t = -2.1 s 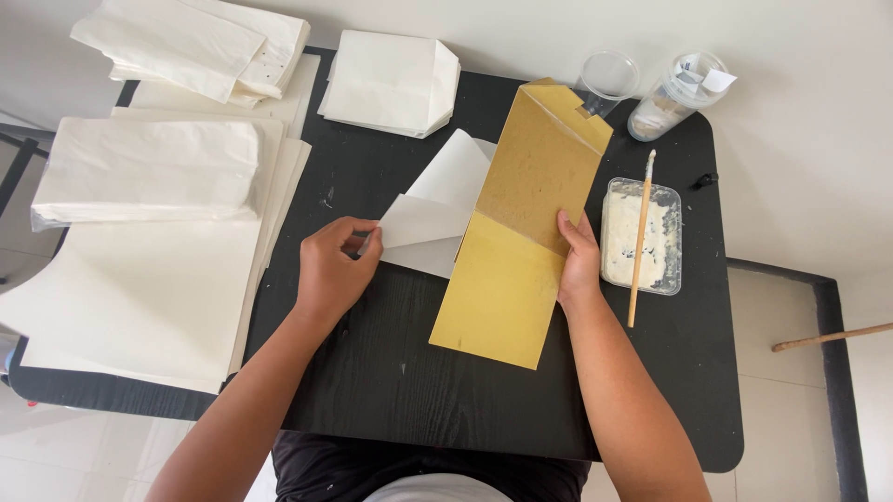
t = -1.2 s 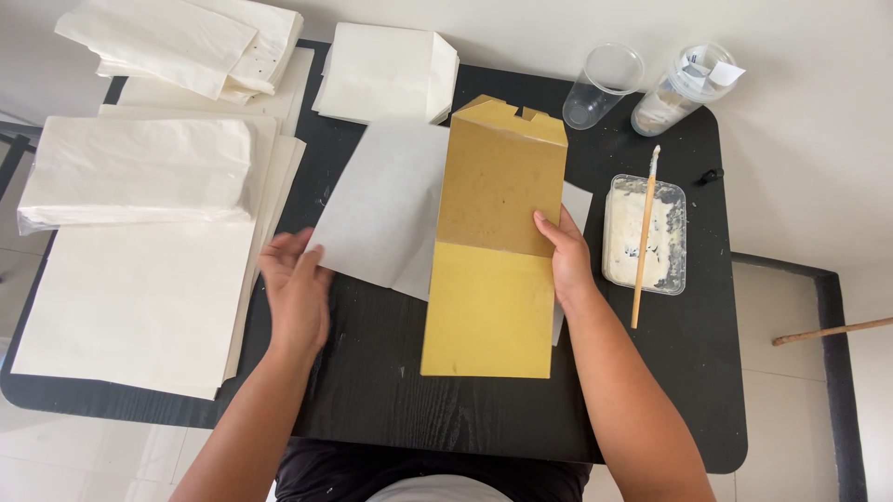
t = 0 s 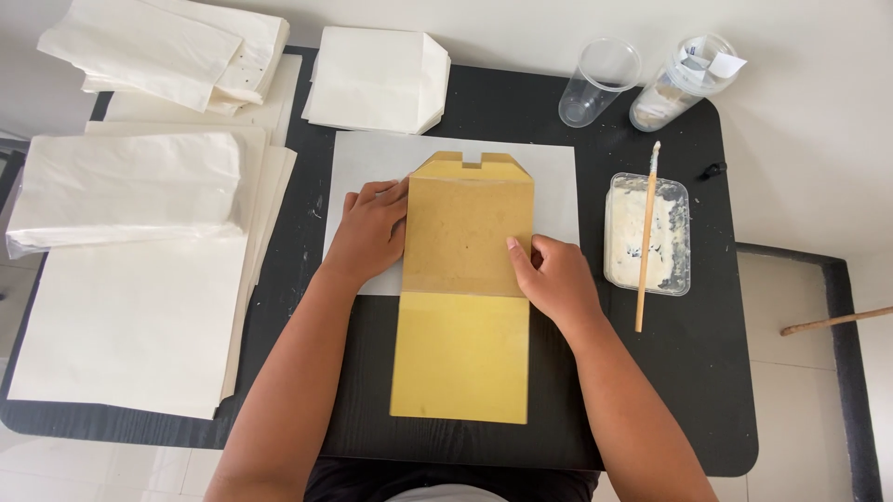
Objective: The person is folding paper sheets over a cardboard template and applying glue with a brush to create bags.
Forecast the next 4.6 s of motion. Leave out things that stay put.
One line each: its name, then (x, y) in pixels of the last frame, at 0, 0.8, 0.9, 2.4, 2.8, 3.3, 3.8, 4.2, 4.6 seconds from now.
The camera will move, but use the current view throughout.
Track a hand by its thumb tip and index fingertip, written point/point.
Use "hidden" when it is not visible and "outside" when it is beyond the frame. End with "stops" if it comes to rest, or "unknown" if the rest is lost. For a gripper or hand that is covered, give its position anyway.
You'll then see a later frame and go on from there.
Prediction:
yellow-brown cardboard template: (465, 286) (459, 297) (459, 298) (465, 308) stops
left hand: (405, 218)/(420, 196) (416, 195)/(419, 190) (416, 197)/(418, 194) (422, 201)/(424, 203) (415, 200)/(426, 199) (409, 200)/(427, 195) (416, 199)/(426, 197) stops
right hand: (515, 244)/(529, 275) (537, 230)/(526, 196) (535, 230)/(528, 198) (536, 221)/(542, 197) stops

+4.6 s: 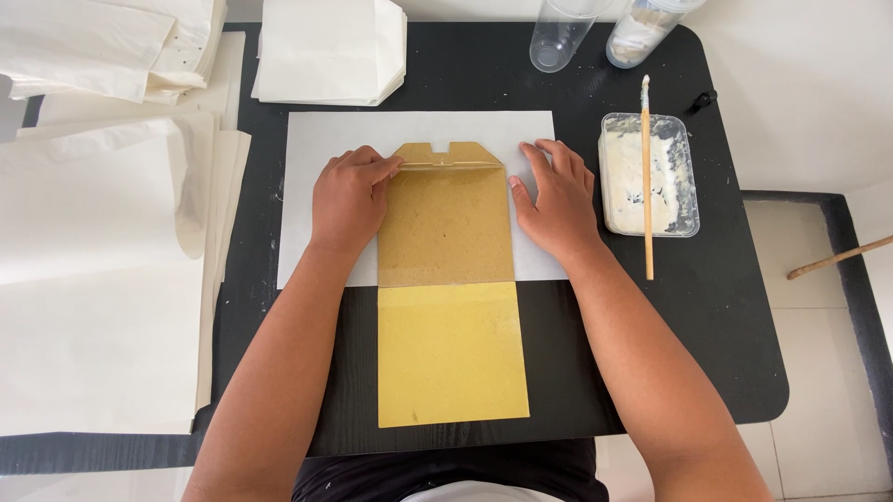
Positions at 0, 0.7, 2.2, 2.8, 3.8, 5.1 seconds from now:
white paper sheet: (421, 198) (421, 198) (421, 198) (395, 198) (402, 198) (411, 197)
left hand: (387, 168)/(397, 166) (409, 179)/(400, 143) (455, 223)/(447, 172) (453, 221)/(445, 172) (454, 219)/(451, 180) (514, 256)/(519, 207)
right hand: (515, 180)/(523, 152) (515, 180)/(523, 151) (531, 201)/(534, 178) (466, 204)/(469, 180) (506, 272)/(509, 207) (496, 269)/(502, 221)

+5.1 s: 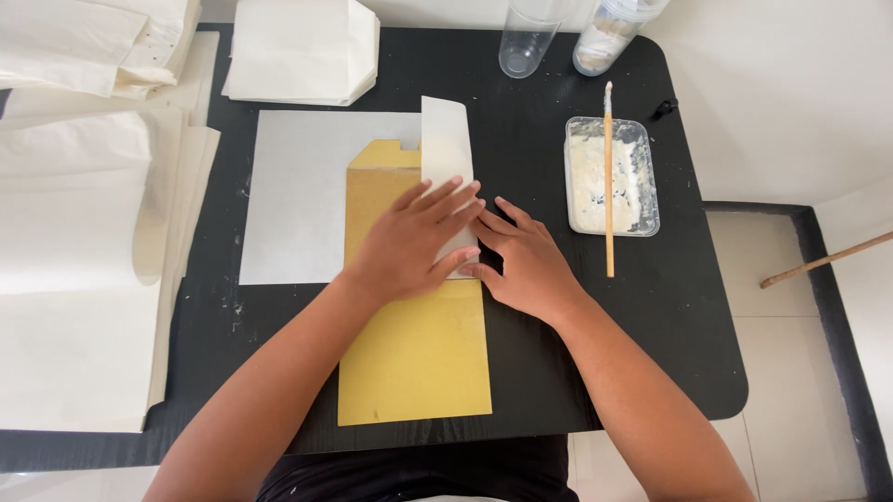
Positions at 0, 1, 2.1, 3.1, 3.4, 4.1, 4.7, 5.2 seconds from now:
white paper sheet: (377, 195) (372, 196) (371, 194) (368, 194) (367, 198) (352, 197) (404, 197) (415, 190)
left hand: (477, 253)/(483, 205) (453, 249)/(465, 201) (429, 269)/(442, 232) (314, 192)/(268, 156) (313, 198)/(274, 159) (267, 187)/(268, 198) (351, 166)/(340, 208) (421, 192)/(419, 214)
right hand: (460, 267)/(469, 220) (465, 270)/(471, 218) (446, 149)/(456, 122) (421, 175)/(425, 138) (421, 177)/(425, 139) (422, 177)/(426, 140) (424, 177)/(428, 140) (432, 175)/(430, 139)

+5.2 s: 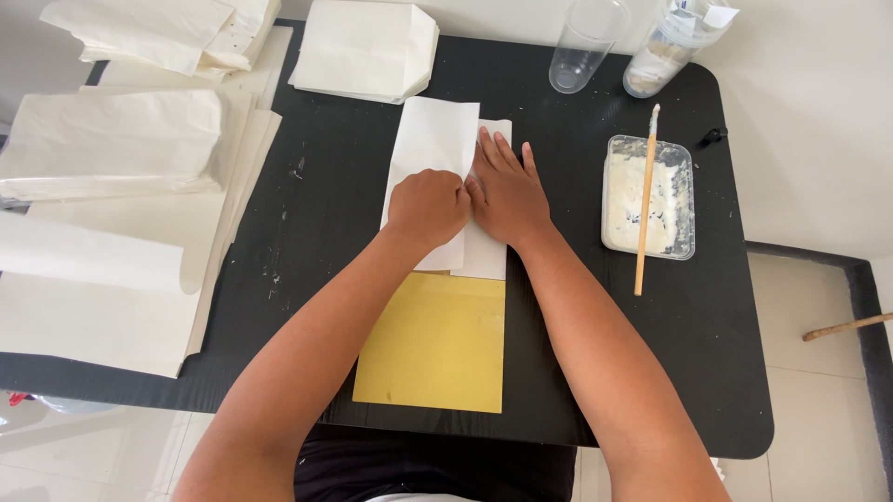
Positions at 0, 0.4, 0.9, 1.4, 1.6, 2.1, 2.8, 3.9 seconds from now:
yellow-brown cardboard template: (438, 278) (438, 278) (437, 281) (462, 305) (476, 312) (478, 309) (488, 301) (488, 301)
white paper sheet: (449, 188) (451, 188) (449, 191) (470, 210) (482, 215) (486, 214) (486, 220) (484, 225)
left hand: (455, 191)/(450, 212) (440, 211)/(451, 191) (453, 213)/(436, 164) (484, 249)/(464, 194) (497, 251)/(476, 198) (496, 246)/(484, 196) (482, 176)/(455, 128) (510, 195)/(526, 168)
right hand: (468, 176)/(470, 142) (480, 160)/(485, 127) (471, 163)/(487, 130) (494, 232)/(505, 191) (503, 239)/(513, 196) (501, 243)/(499, 202) (497, 248)/(497, 207) (494, 251)/(503, 214)

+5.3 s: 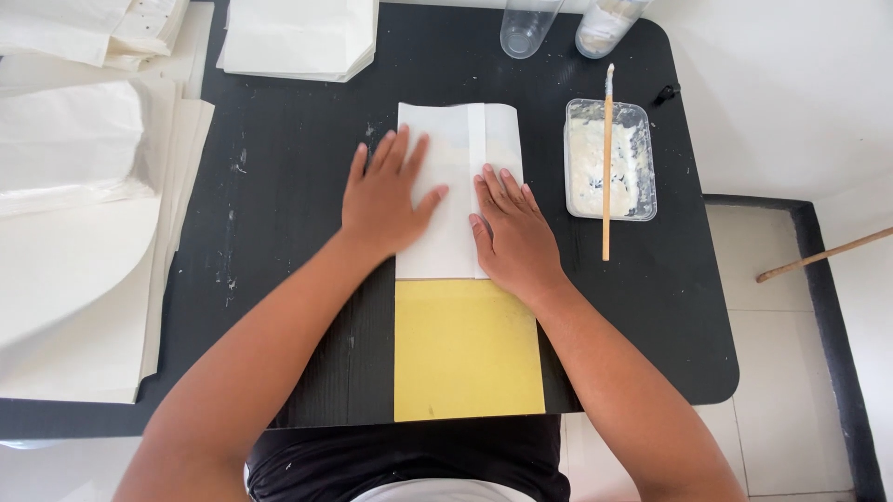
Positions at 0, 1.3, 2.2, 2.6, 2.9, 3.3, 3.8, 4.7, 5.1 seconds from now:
white paper sheet: (459, 191) (460, 185) (397, 184) (413, 185) (405, 184) (416, 186) stops
wooden glue brush: (607, 162) (607, 162) (607, 162) (607, 162) (607, 162) (607, 162) (607, 162) (748, 164) (739, 160)
left hand: (444, 188)/(425, 141) (454, 235)/(430, 187) (308, 234)/(285, 168) (413, 228)/(402, 173) (482, 235)/(485, 193) (486, 238)/(489, 198) (489, 239)/(491, 195) (490, 239)/(475, 180) (490, 242)/(475, 182)
right hand: (474, 219)/(476, 182) (477, 216)/(470, 180) (483, 199)/(502, 156) (474, 204)/(490, 172) (497, 200)/(505, 163) (474, 220)/(483, 164) (647, 167)/(613, 142) (701, 138)/(713, 128) (679, 130)/(704, 112)

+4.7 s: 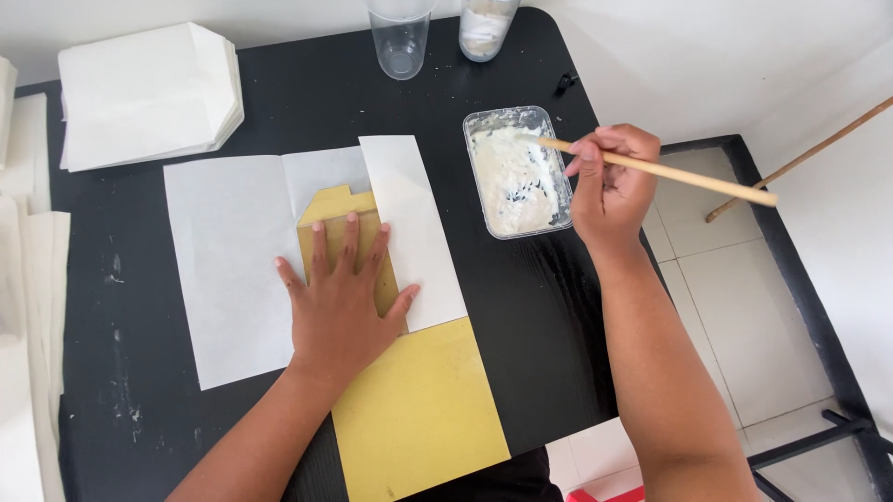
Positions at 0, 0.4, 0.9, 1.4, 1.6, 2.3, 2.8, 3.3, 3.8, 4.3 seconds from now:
wooden glue brush: (645, 166) (636, 162) (643, 149) (652, 166) (646, 163) (665, 164) (661, 153) (675, 148) (655, 142) (671, 150)
right hand: (593, 148)/(602, 136) (570, 141)/(589, 119) (571, 140)/(577, 133) (583, 161)/(588, 141) (577, 164)/(577, 143) (583, 166)/(585, 149) (587, 168)/(582, 148) (592, 165)/(592, 142) (582, 165)/(579, 146) (587, 164)/(586, 148)

